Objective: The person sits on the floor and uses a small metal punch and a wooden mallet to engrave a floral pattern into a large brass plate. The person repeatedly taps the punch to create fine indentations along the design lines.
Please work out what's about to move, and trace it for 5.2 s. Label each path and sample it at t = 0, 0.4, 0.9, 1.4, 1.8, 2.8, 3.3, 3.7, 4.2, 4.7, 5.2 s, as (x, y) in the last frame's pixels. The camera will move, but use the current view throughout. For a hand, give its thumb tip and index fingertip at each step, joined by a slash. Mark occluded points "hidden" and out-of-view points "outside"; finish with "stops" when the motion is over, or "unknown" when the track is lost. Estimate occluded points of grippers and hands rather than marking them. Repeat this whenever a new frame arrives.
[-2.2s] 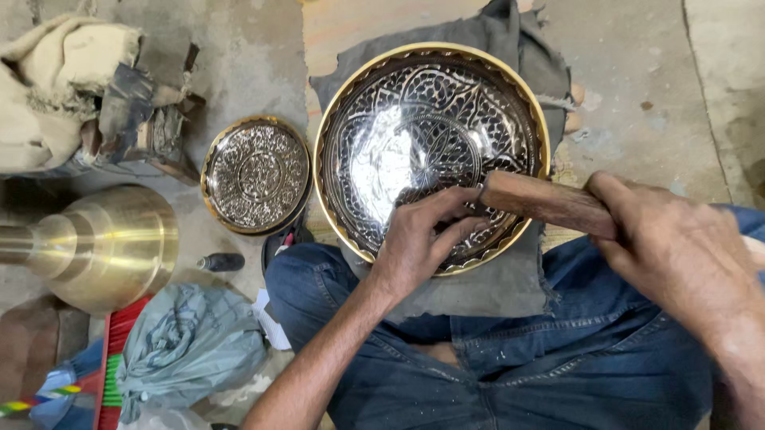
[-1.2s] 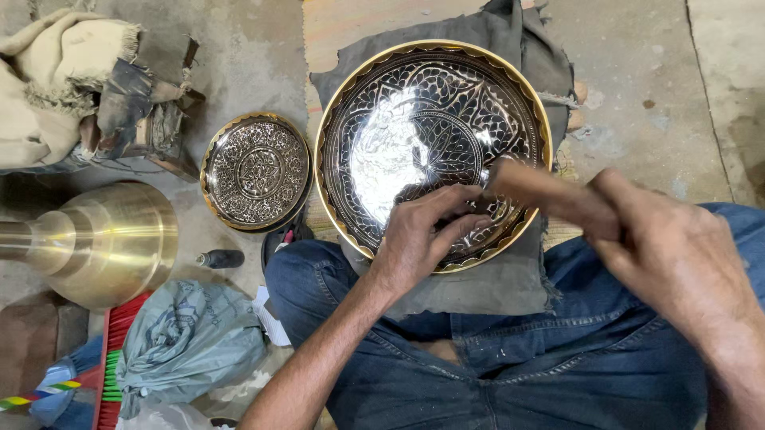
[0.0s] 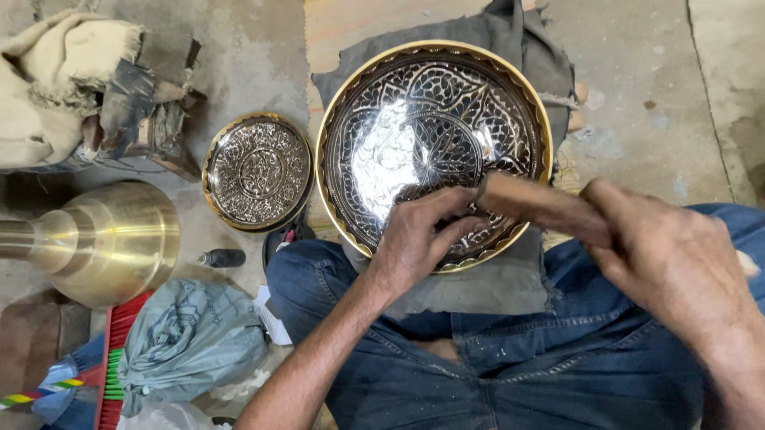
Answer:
wooden mallet: (557, 209) (580, 182) (580, 189) (588, 202) (549, 214) (591, 172) (538, 202) (559, 186) (532, 211) (557, 196) (541, 207)
small metal punch: (476, 202) (486, 205) (487, 204) (398, 178) (469, 199) (464, 198) (459, 202) (462, 200) (455, 205) (465, 201) (462, 203)
left hand: (479, 225)/(480, 196) (480, 226)/(486, 200) (481, 229)/(485, 198) (401, 191)/(390, 170) (466, 220)/(466, 190) (465, 223)/(464, 194) (464, 220)/(461, 190) stops
right hand: (593, 243)/(598, 212) (589, 232)/(614, 201) (593, 242)/(615, 206) (588, 245)/(619, 228) (570, 258)/(580, 218) (589, 211)/(613, 167) (579, 226)/(586, 200) (577, 230)/(595, 195) (575, 243)/(582, 212) (577, 234)/(594, 204) (579, 246)/(593, 218)

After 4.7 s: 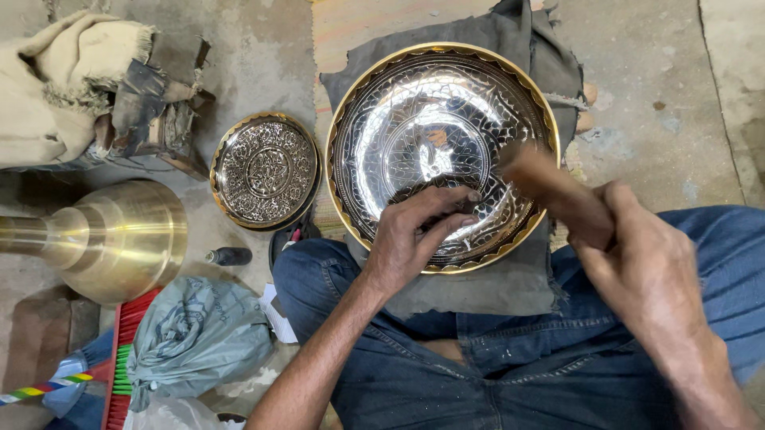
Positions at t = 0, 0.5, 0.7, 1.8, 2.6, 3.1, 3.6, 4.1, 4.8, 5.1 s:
wooden mallet: (564, 198) (548, 209) (543, 211) (571, 194) (558, 208) (561, 194) (569, 181) (570, 183) (555, 193) (552, 203)
right hand: (584, 236)/(602, 207) (587, 249)/(601, 220) (586, 242)/(602, 214) (580, 246)/(607, 211) (589, 251)/(602, 219) (583, 219)/(601, 194) (582, 226)/(602, 192) (575, 228)/(601, 194) (582, 236)/(592, 209) (585, 228)/(596, 201)

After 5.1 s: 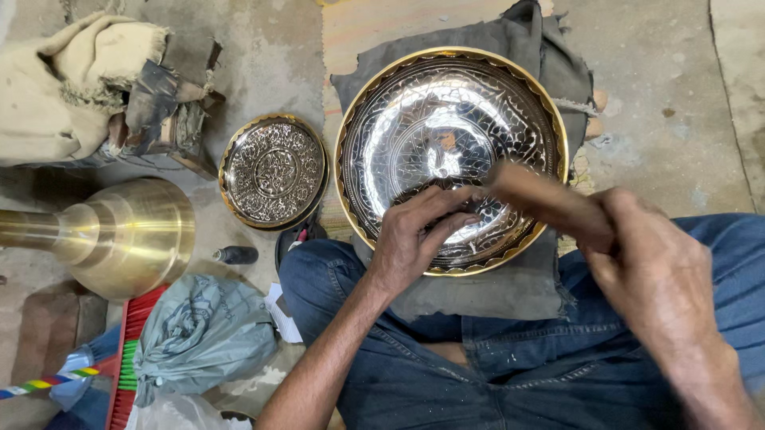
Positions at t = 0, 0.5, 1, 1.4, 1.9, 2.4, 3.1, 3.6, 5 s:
wooden mallet: (558, 208) (554, 212) (553, 216) (565, 208) (573, 190) (537, 206) (537, 206) (560, 194) (561, 177)
small metal punch: (475, 201) (474, 201) (473, 203) (464, 196) (464, 197) (460, 201) (457, 203) (470, 197) (459, 190)
left hand: (465, 224)/(469, 193) (466, 219)/(472, 191) (467, 222)/(474, 189) (463, 216)/(465, 188) (460, 216)/(462, 189) (460, 214)/(460, 185) (461, 214)/(461, 185) (462, 217)/(467, 188) (459, 209)/(459, 182)
right hand: (592, 234)/(603, 207) (591, 249)/(604, 224) (594, 253)/(606, 226) (600, 249)/(613, 218) (596, 218)/(612, 183) (578, 242)/(585, 209) (580, 237)/(589, 207) (579, 238)/(596, 205) (573, 207)/(590, 173)

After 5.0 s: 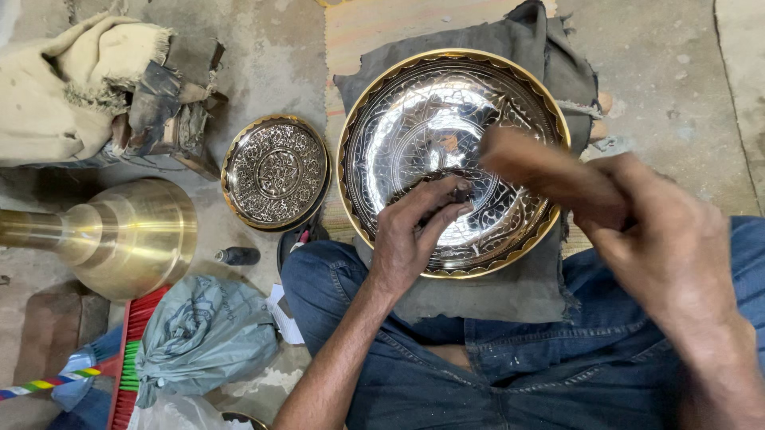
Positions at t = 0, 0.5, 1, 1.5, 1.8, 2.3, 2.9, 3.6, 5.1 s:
wooden mallet: (564, 179) (539, 196) (538, 196) (552, 193) (535, 210) (550, 200) (551, 206) (601, 198) (574, 206)
small metal punch: (461, 192) (458, 195) (457, 197) (464, 193) (459, 201) (468, 198) (470, 200) (385, 194) (473, 196)
large engraved brass plate: (454, 164) (454, 164) (454, 164) (454, 164) (454, 164) (454, 164) (454, 164) (456, 164) (475, 163)
left hand: (461, 211)/(461, 184) (462, 210)/(459, 179) (462, 211)/(463, 191) (461, 214)/(463, 187) (459, 215)/(458, 183) (460, 217)/(464, 186) (464, 218)/(466, 188) (390, 205)/(382, 184) (477, 213)/(470, 187)
right hand: (576, 210)/(593, 176) (586, 221)/(595, 194) (586, 224)/(593, 193) (574, 237)/(596, 212) (580, 242)/(592, 213) (584, 229)/(598, 207) (587, 241)/(601, 209) (576, 238)/(621, 216) (596, 256)/(613, 204)

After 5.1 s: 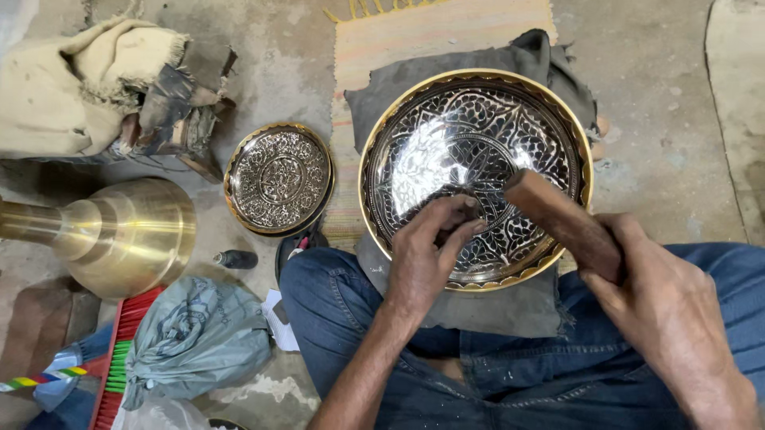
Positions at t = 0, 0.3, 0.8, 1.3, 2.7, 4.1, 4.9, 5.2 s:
wooden mallet: (569, 226) (554, 222) (586, 185) (563, 190) (556, 219) (547, 234) (572, 223) (565, 227)
right hand: (590, 276)/(607, 226) (589, 271)/(597, 219) (585, 225)/(614, 196) (590, 244)/(607, 208) (592, 256)/(609, 222) (587, 282)/(602, 249) (600, 267)/(620, 230) (605, 265)/(613, 230)

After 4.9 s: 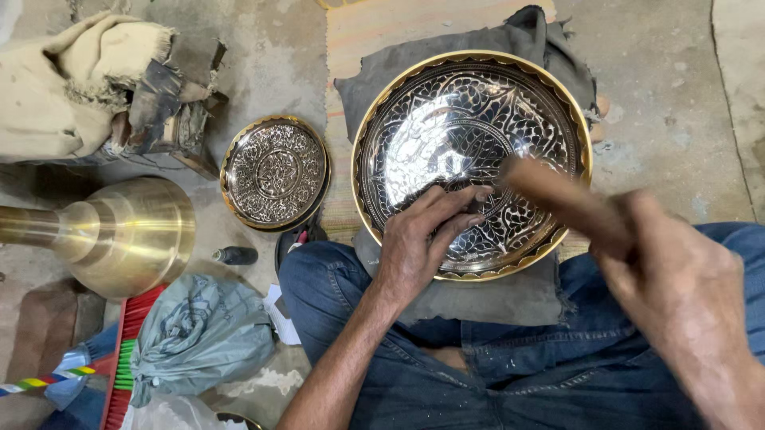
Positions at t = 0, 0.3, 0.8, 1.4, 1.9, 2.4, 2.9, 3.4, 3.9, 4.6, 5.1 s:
wooden mallet: (574, 207) (567, 211) (711, 210) (612, 199) (573, 216) (573, 218) (548, 235) (576, 227) (553, 238) (554, 216) (529, 190)
small metal punch: (480, 201) (479, 203) (482, 200) (482, 202) (481, 202) (481, 204) (476, 211) (479, 211) (480, 213) (452, 202) (450, 201)
left hand: (471, 221)/(476, 186) (473, 224)/(478, 189) (473, 223)/(479, 187) (472, 225)/(479, 189) (472, 226)/(480, 188) (472, 227)/(477, 192) (469, 232)/(478, 195) (468, 230)/(480, 198) (465, 234)/(481, 201) (453, 219)/(448, 190) (454, 216)/(447, 192)
right hand: (603, 250)/(622, 212) (607, 248)/(616, 212) (657, 190)/(699, 177) (618, 229)/(654, 192) (593, 258)/(609, 219) (580, 267)/(604, 229) (581, 275)/(593, 243) (581, 268)/(604, 235) (578, 287)/(596, 253) (597, 255)/(598, 211) (571, 216)/(587, 188)

